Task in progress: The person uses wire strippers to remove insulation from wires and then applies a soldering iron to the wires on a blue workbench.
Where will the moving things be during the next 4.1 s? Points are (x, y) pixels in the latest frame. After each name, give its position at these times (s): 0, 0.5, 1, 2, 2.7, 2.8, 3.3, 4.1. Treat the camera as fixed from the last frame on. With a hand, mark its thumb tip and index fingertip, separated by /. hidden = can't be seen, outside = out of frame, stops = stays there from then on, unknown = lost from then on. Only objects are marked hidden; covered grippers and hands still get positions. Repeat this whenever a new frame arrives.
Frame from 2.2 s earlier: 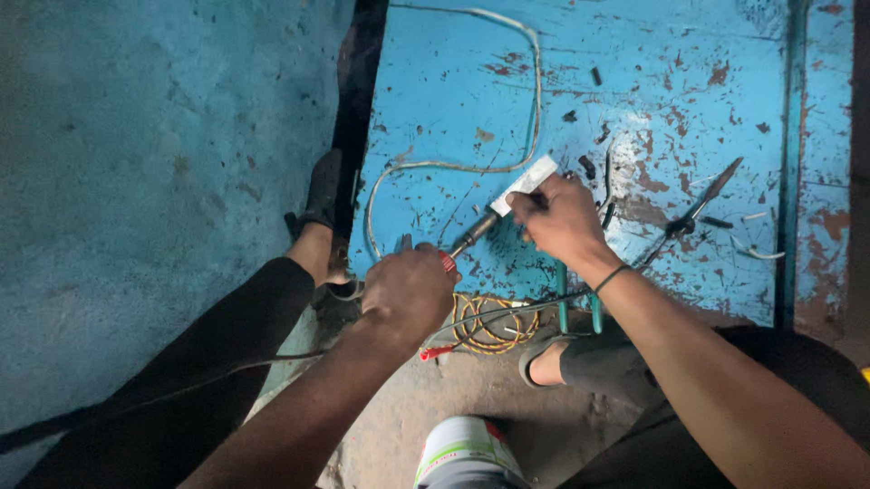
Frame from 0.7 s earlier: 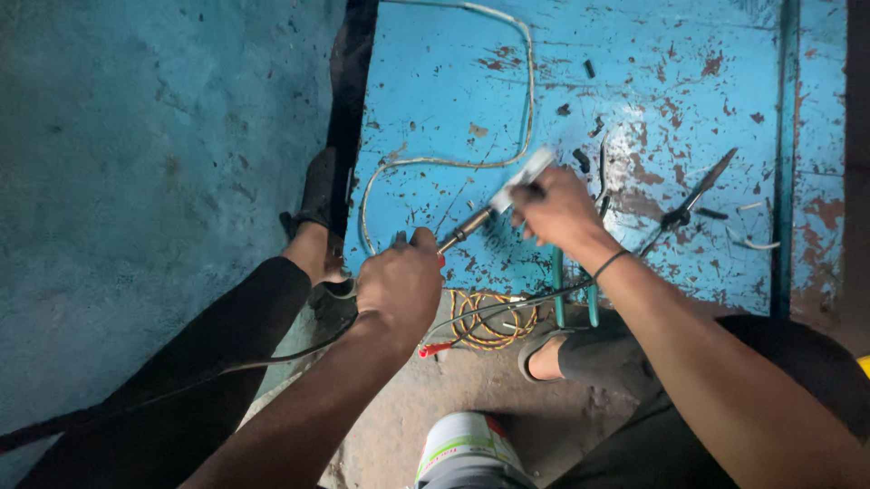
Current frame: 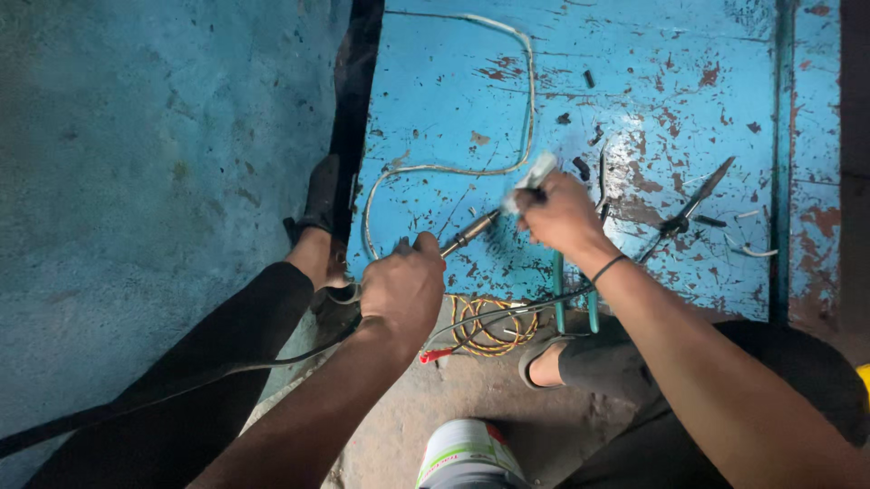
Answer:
small white rectangular block: (530, 182) (531, 179) (533, 173) (528, 176) (542, 172) (514, 191) (513, 192) (525, 182)
left hand: (420, 274)/(416, 258) (439, 285)/(417, 260) (448, 286)/(415, 263) (444, 280)/(415, 266) (439, 276)/(414, 265) (441, 276)/(416, 265) (451, 275)/(422, 279) (448, 278)/(419, 272)

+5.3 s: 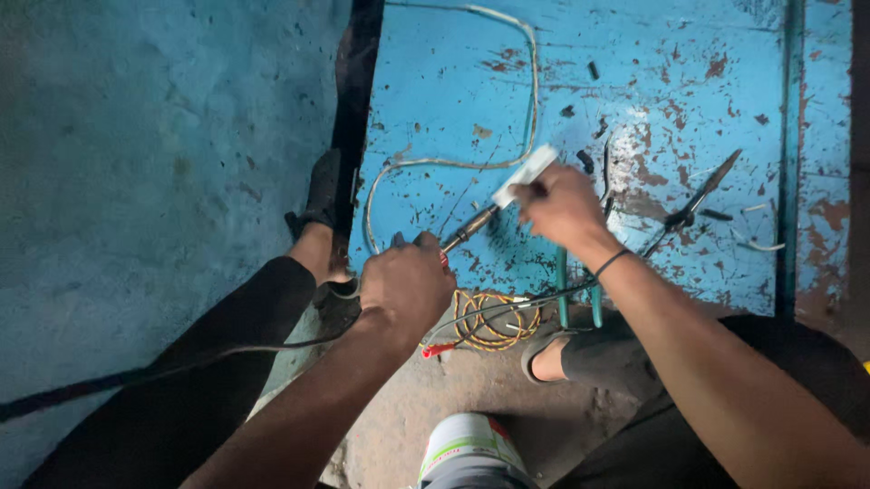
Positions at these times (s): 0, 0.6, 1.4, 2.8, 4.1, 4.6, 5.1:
small white rectangular block: (525, 175) (537, 167) (516, 185) (539, 162) stops

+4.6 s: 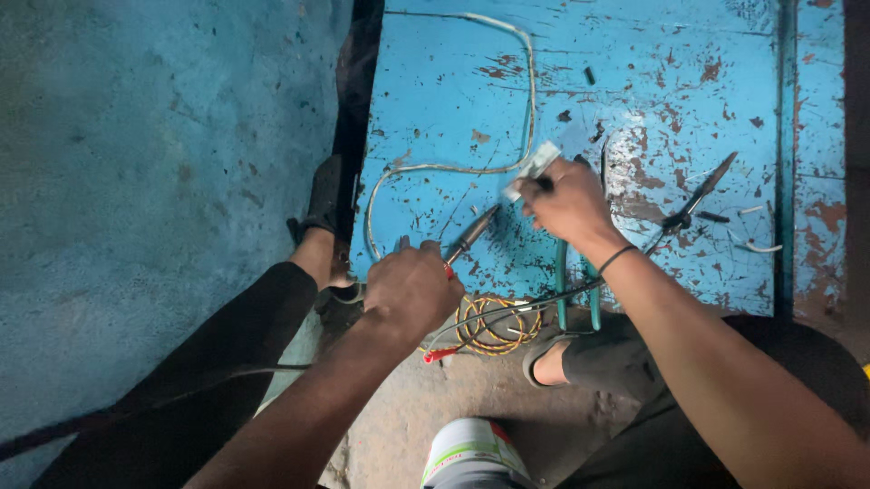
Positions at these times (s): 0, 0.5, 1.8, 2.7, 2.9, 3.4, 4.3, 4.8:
small white rectangular block: (533, 170) (534, 171) (511, 191) (531, 170) (538, 166) (534, 167) (520, 178) (523, 176)
left hand: (450, 282)/(428, 263) (440, 279)/(424, 258) (426, 273)/(427, 254) (441, 278)/(423, 259) (442, 277)/(424, 262) (449, 276)/(425, 274) (448, 278)/(425, 276) (437, 279)/(422, 266)

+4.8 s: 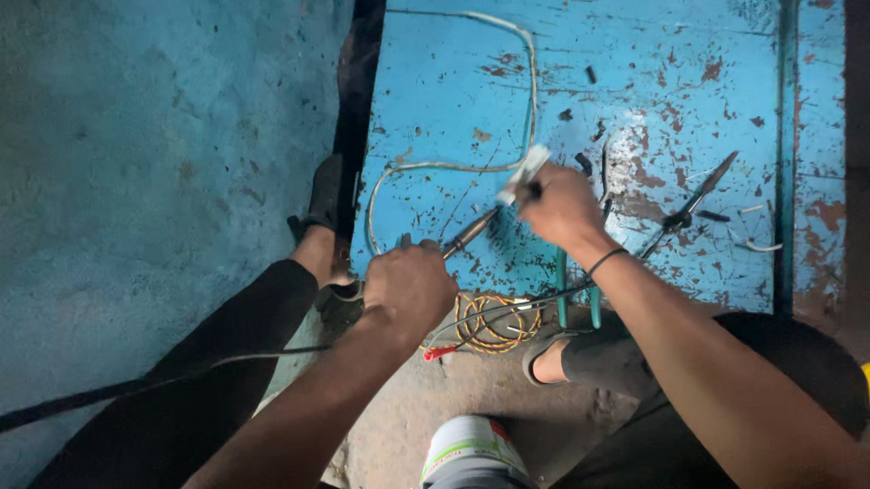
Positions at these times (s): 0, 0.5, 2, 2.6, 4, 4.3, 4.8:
left hand: (439, 276)/(424, 263) (432, 270)/(426, 263) (428, 271)/(427, 253) (444, 294)/(428, 251) (444, 293)/(421, 258) (450, 291)/(415, 256) (469, 275)/(423, 262)

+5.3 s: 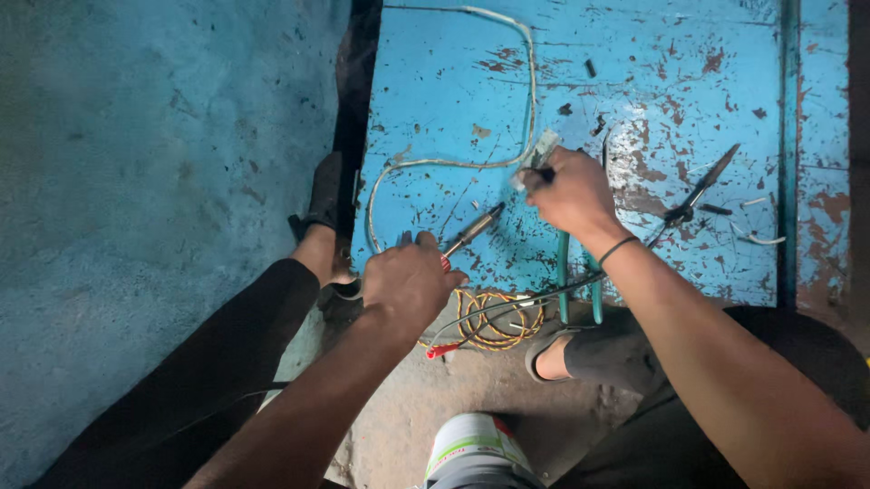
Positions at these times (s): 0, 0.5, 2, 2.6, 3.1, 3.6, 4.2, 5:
soldering iron with red handle: (457, 244) (458, 241) (461, 241) (450, 257) (447, 261) (450, 255) (452, 249) (453, 245)
small white rectangular block: (536, 159) (537, 156) (585, 137) (508, 195) (504, 189) (522, 173) (506, 195) (524, 178)
left hand: (464, 277)/(424, 257) (462, 280)/(422, 252) (456, 262)/(439, 267) (455, 279)/(442, 290) (455, 282)/(435, 300) (430, 286)/(429, 270) (427, 279)/(431, 262) (435, 279)/(418, 230)
right hand: (517, 185)/(517, 188) (516, 183)/(522, 187) (574, 135)/(571, 141) (508, 196)/(507, 197) (505, 193)/(502, 190) (516, 184)/(514, 183) (512, 189)/(510, 184) (521, 181)/(516, 181)

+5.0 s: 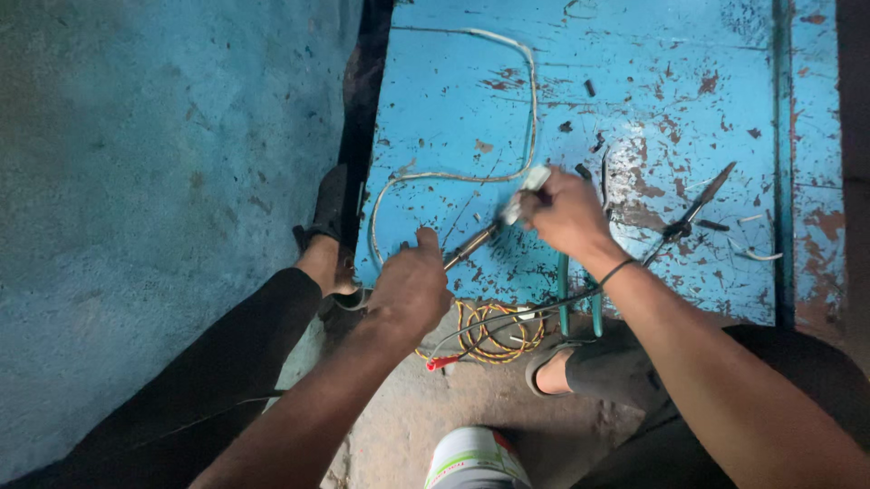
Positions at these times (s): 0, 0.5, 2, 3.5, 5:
left hand: (438, 291)/(421, 244) (450, 296)/(426, 273) (444, 285)/(421, 260) stops

